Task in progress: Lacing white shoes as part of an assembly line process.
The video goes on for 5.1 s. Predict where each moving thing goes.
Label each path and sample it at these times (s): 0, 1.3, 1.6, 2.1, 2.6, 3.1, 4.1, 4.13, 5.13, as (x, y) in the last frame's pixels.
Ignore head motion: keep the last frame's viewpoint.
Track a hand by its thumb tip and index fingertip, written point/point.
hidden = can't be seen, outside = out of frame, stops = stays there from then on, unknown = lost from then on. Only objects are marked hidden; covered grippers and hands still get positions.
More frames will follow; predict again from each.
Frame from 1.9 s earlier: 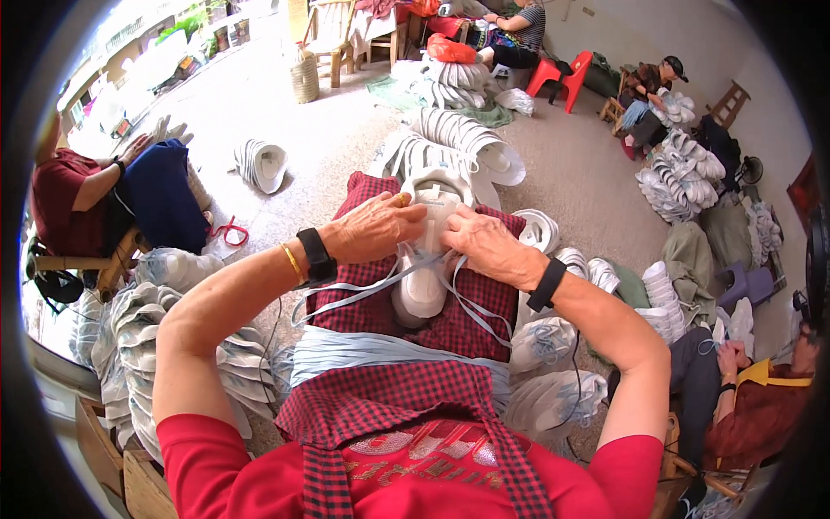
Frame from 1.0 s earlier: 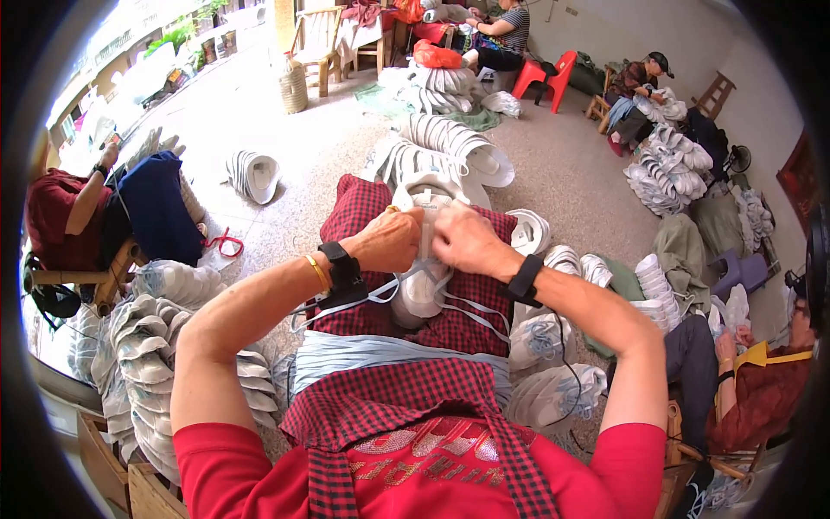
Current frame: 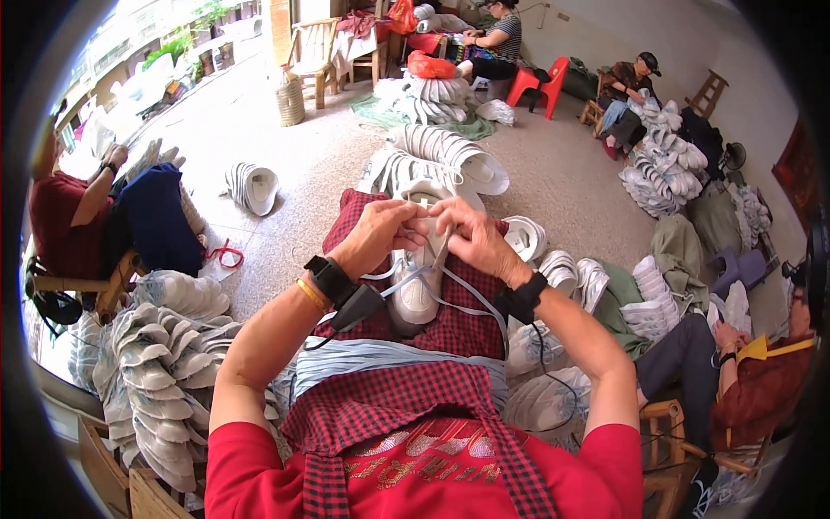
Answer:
light blue shoelace: (419, 272) (415, 263) (423, 259) (427, 258) (421, 262) (426, 261) (410, 257) (411, 256) (417, 256)
left hand: (411, 201)/(425, 218) (381, 290)/(385, 277) (402, 265)/(382, 260) (398, 280)/(400, 239) (398, 249)/(394, 243) (397, 252)/(392, 249) (311, 233)/(307, 233) (305, 233)/(302, 233) (384, 258)/(392, 245)
right hand: (451, 241)/(440, 234) (451, 260)/(459, 251) (455, 249)/(467, 251) (528, 212)/(538, 221) (452, 315)/(452, 299) (460, 268)/(466, 261) (450, 267)/(448, 258) (449, 267)/(446, 256) (462, 254)/(457, 236)

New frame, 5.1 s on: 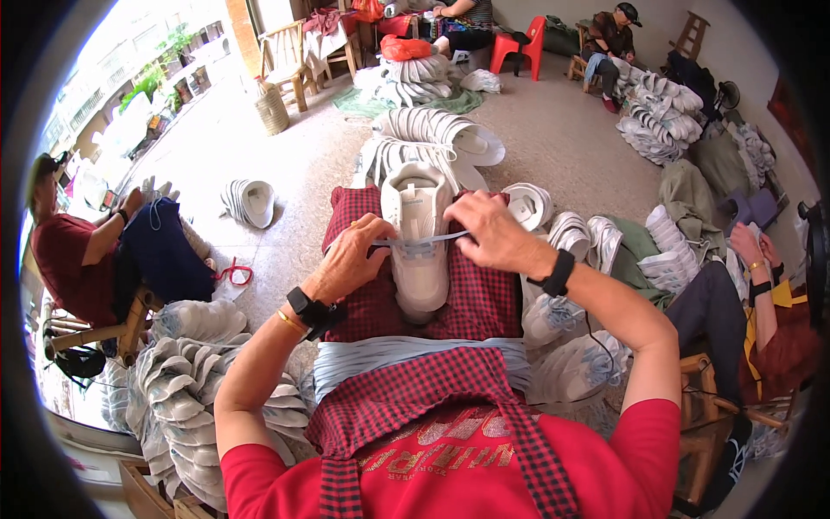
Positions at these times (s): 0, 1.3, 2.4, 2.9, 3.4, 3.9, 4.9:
left hand: (385, 251)/(391, 237) (46, 311)/(40, 296) (387, 242)/(384, 239) (400, 236)/(400, 224) (387, 243)/(391, 233) (387, 237)/(396, 239) (406, 192)/(412, 214)

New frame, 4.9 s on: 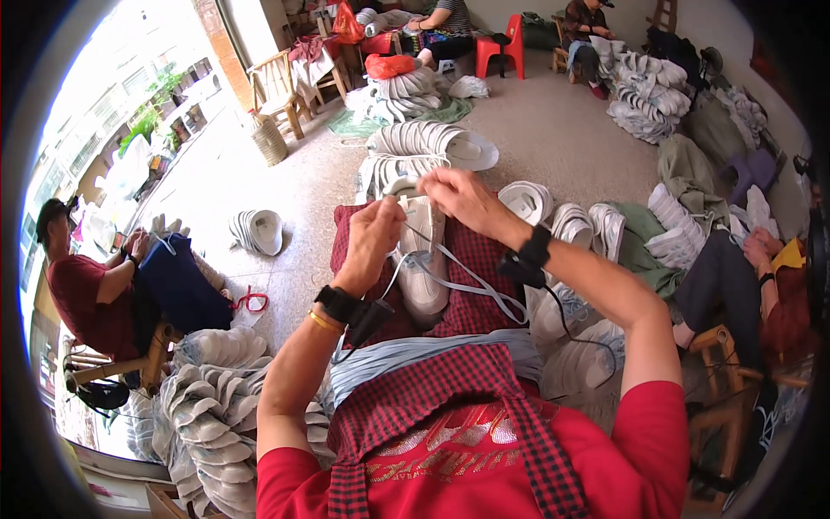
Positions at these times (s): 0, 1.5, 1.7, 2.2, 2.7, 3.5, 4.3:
light blue shoelace: (423, 259) (416, 250) (422, 249) (419, 246) stops
left hand: (399, 201)/(408, 222) (387, 261)/(389, 253) (395, 265)/(395, 265) (388, 254)/(386, 243) (380, 243)/(377, 241) (343, 242)/(343, 238) (302, 286)/(304, 282)
right hand: (422, 198)/(418, 204) (450, 247)/(439, 239) (455, 238)/(450, 225) (459, 187)/(462, 192) (441, 245)/(434, 237) (483, 216)/(483, 209) (660, 153)/(657, 145)

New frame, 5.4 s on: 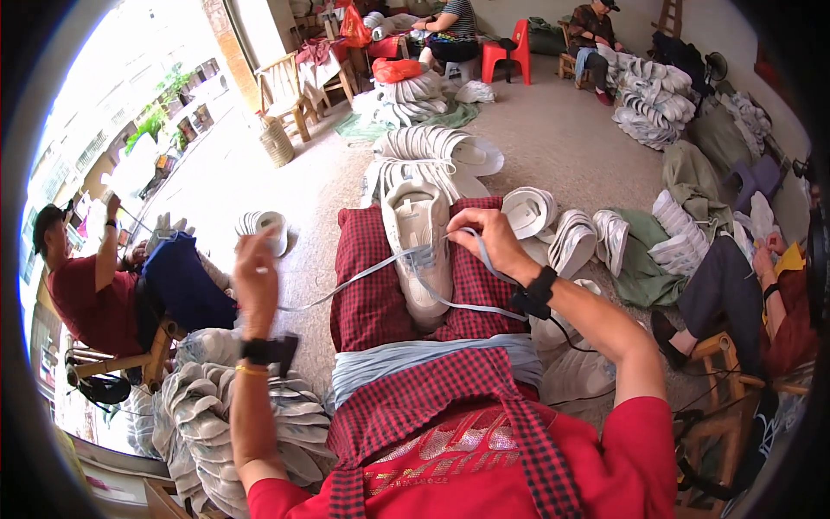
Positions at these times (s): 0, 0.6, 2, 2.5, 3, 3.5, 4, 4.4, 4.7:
left hand: (260, 251)/(269, 230) (382, 247)/(387, 236) (385, 242)/(398, 237) (396, 240)/(406, 230) (413, 230)/(411, 232) (401, 241)/(398, 241) (395, 241)/(393, 238) (409, 242)/(407, 241) (403, 242)/(398, 241)
right hand: (454, 235)/(453, 229) (446, 244)/(448, 232) (409, 237)/(407, 230) (464, 202)/(463, 198) (444, 211)/(444, 202) (410, 213)/(407, 199) stops

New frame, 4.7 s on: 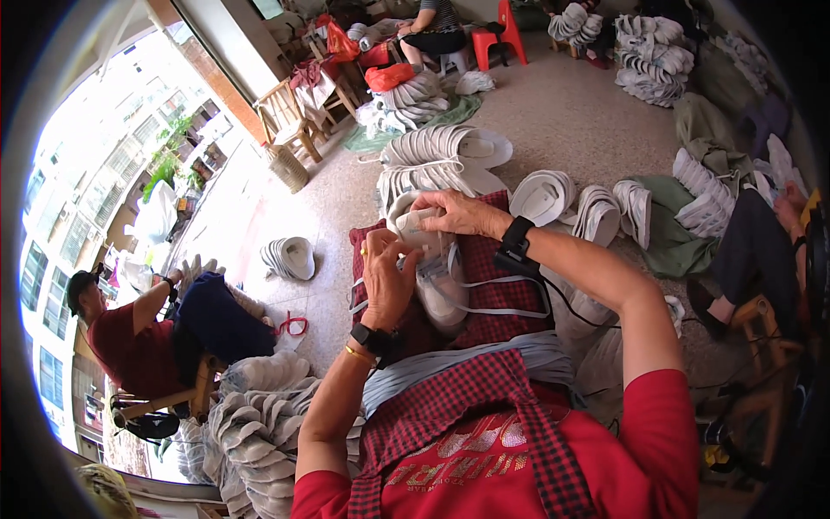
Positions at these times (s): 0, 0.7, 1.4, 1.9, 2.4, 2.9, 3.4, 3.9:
light blue shoelace: (440, 270) (438, 269) (447, 269) (447, 270) (421, 268) (438, 260) (443, 264) (439, 267)
left hand: (416, 254)/(411, 253) (423, 244)/(409, 198) (432, 258)/(433, 252) (437, 253)/(440, 248) (337, 264)/(342, 263) (422, 242)/(422, 234) (424, 250)/(426, 236) (422, 280)/(423, 274)
right hand: (422, 228)/(413, 215) (434, 245)/(426, 234) (461, 245)/(468, 238) (455, 244)/(451, 231) (402, 246)/(394, 234) (446, 217)/(453, 233) (452, 246)/(455, 247) (443, 242)/(447, 236)

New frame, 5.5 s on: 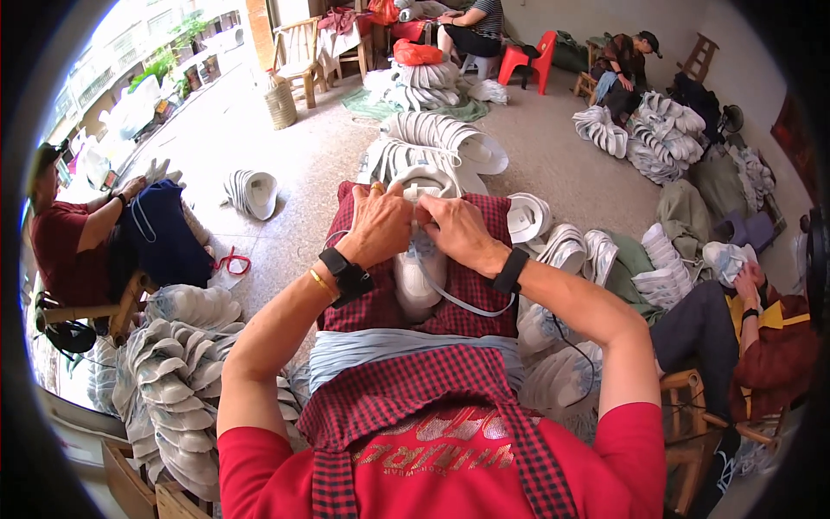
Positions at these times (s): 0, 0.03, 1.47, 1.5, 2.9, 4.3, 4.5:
left hand: (399, 225)/(405, 223) (399, 225)/(404, 223) (371, 222)/(373, 220) (371, 222)/(373, 220) (378, 229)/(377, 227) (419, 233)/(425, 223) (420, 229)/(423, 223)
right hand: (429, 224)/(427, 213) (429, 224)/(427, 214) (486, 194)/(491, 191) (486, 197)/(492, 193) (460, 206)/(460, 202) (441, 208)/(448, 218) (439, 212)/(446, 222)

